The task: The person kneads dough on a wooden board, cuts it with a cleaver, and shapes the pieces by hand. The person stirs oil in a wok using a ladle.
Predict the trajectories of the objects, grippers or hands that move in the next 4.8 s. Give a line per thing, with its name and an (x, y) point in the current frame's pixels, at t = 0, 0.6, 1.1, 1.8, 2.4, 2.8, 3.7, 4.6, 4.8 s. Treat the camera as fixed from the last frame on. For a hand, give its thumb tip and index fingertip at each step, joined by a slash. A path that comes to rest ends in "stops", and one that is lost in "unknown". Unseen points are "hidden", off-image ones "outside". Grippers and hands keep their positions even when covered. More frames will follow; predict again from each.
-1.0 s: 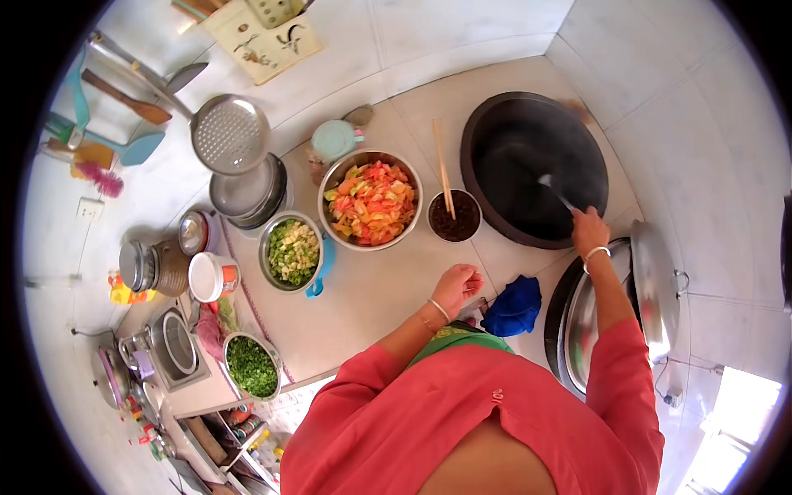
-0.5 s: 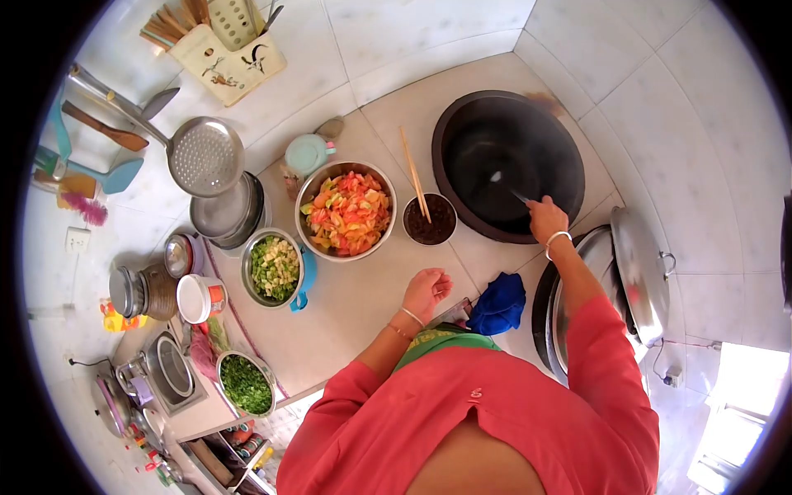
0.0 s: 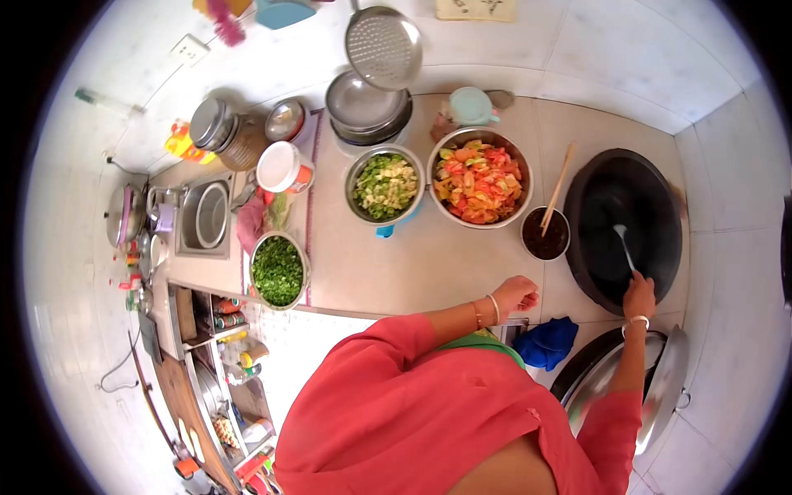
long-handled metal ladle: (621, 234) (630, 260) (627, 232) (638, 259) (636, 271) (634, 268) (608, 242) (587, 271) (576, 274)
left hand: (533, 284)/(533, 288) (533, 286)/(537, 288) (525, 277)/(529, 280) (524, 280)/(528, 282) (526, 280)/(530, 281) (519, 277)/(524, 280) (523, 276)/(527, 277) (499, 259)/(502, 260) (493, 259)/(496, 260)
right hand: (631, 280)/(632, 272) (637, 300)/(639, 293) (632, 273)/(634, 265) (644, 278)/(645, 275) (641, 290)/(641, 286) (641, 288)/(641, 283) (616, 280)/(615, 274) (602, 335)/(599, 323) (589, 335)/(589, 320)

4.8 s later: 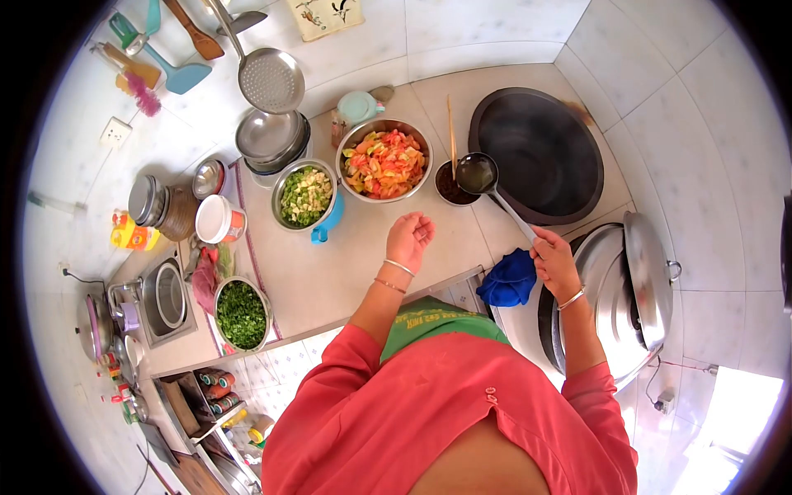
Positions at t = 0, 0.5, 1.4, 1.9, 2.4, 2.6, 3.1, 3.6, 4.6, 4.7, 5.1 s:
long-handled metal ladle: (495, 194) (497, 186) (540, 178) (566, 183) (527, 178) (527, 175) (522, 181) (506, 190) (529, 182) (543, 183) (546, 178)
left hand: (416, 215)/(420, 216) (403, 221)/(406, 218) (418, 209)/(421, 207) (425, 210)/(429, 210) (420, 213)/(424, 213) (426, 217)/(430, 216) (433, 227)/(438, 226) (430, 229)/(435, 229) (514, 236)/(521, 243) (514, 233)/(519, 241) (483, 231)/(488, 236)
right hand: (535, 239)/(530, 230) (529, 241)/(529, 226) (562, 212)/(559, 206) (576, 198)/(578, 195) (550, 200)/(547, 197) (554, 204)/(550, 200) (563, 226)/(556, 220) (537, 239)/(533, 231) (539, 232)/(539, 223) (547, 225)/(549, 217) (550, 213)/(552, 196)

